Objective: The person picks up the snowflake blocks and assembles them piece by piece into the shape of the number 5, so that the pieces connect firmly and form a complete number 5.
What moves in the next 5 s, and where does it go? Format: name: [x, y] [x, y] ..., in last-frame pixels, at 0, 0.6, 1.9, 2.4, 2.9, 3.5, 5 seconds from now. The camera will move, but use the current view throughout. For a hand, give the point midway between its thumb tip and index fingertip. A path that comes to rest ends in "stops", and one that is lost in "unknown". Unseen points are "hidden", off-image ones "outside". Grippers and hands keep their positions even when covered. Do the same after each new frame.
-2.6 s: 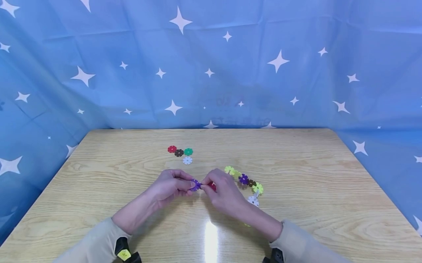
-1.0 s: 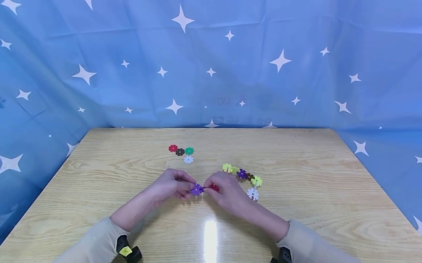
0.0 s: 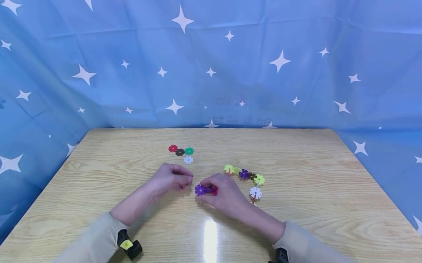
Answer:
multicolored snowflake block chain: [229, 169] [228, 170] [229, 168] [229, 169] [225, 169] [225, 169] [221, 164]
purple snowflake block: [200, 190] [200, 191] [203, 189] [203, 191] [201, 195] [200, 195] [207, 198]
white snowflake block: [189, 159] [189, 160] [193, 184] [195, 187] [195, 190] [195, 190] [200, 194]
left hand: [197, 179] [192, 160] [196, 183] [199, 186] [197, 190] [198, 191] [192, 160]

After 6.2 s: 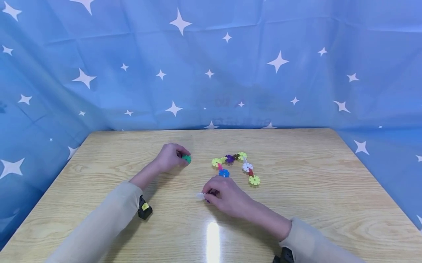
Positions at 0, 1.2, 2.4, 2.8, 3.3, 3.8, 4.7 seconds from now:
green snowflake block: [187, 159] [185, 184] [193, 193] [193, 194] [193, 193] [192, 197] [193, 193]
left hand: [194, 160] [192, 181] [199, 191] [199, 191] [199, 190] [198, 193] [196, 192]

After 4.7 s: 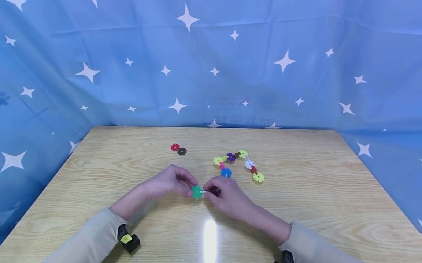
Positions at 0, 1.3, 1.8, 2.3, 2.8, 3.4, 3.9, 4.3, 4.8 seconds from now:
white snowflake block: [204, 191] [210, 194] [209, 198] [210, 198] [210, 198] [210, 198] [210, 198] [210, 197] [210, 194]
brown snowflake block: [182, 151] hidden [183, 151] [182, 154] [180, 156] [179, 164] [196, 178] [194, 187] [192, 192]
left hand: [199, 191] [194, 158] [189, 151] [189, 155] [187, 159] [185, 162] [199, 178] [197, 185] [195, 192]
right hand: [209, 193] [206, 197] [206, 201] [206, 201] [206, 202] [206, 201] [206, 201] stops

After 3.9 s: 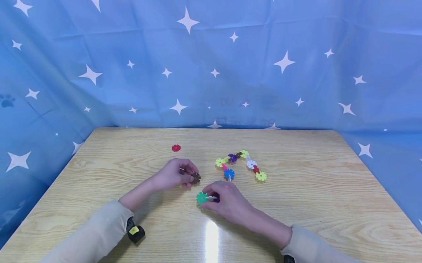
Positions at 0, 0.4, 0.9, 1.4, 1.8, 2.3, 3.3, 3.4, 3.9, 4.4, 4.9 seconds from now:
multicolored snowflake block chain: [222, 164] [221, 164] [223, 163] [222, 163] [222, 164] [222, 165] [218, 166] [218, 166] [211, 167] [217, 167] [220, 163]
green snowflake block: [202, 198] [202, 196] [203, 194] [201, 195] [201, 196] [201, 197] [202, 204] [202, 204] [200, 208] [207, 203] [209, 202]
brown snowflake block: [196, 178] [194, 186] [192, 192] [193, 192] [192, 194] [190, 193] [195, 198] [196, 198] [196, 202] [202, 197] [203, 194]
left hand: [200, 177] [198, 184] [195, 192] [196, 195] [195, 197] [193, 195] [197, 200] [197, 201] [197, 204] [202, 197] [195, 182]
right hand: [207, 200] [206, 199] [207, 197] [206, 198] [205, 199] [205, 200] [206, 207] [206, 208] [204, 210] [209, 204] [209, 198]

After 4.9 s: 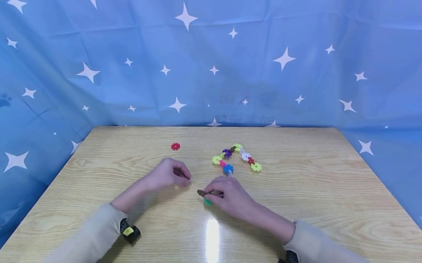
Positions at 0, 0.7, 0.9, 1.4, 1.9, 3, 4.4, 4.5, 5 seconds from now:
green snowflake block: [208, 201] [213, 200] [214, 199] [214, 195] [212, 194] [212, 195] [218, 200] [218, 202] [220, 203]
brown snowflake block: [202, 193] [206, 194] [208, 193] [207, 188] [205, 188] [205, 189] [210, 201] stops
red snowflake block: [175, 146] [176, 147] [174, 151] [175, 165] [191, 183] [196, 188] [202, 201] stops
left hand: [195, 181] [182, 147] [181, 153] [182, 169] [197, 182] [201, 186] [199, 185] [199, 178] [209, 146]
right hand: [209, 197] [214, 197] [215, 197] [215, 192] [212, 191] [213, 192] [216, 202] [219, 201] [224, 205]

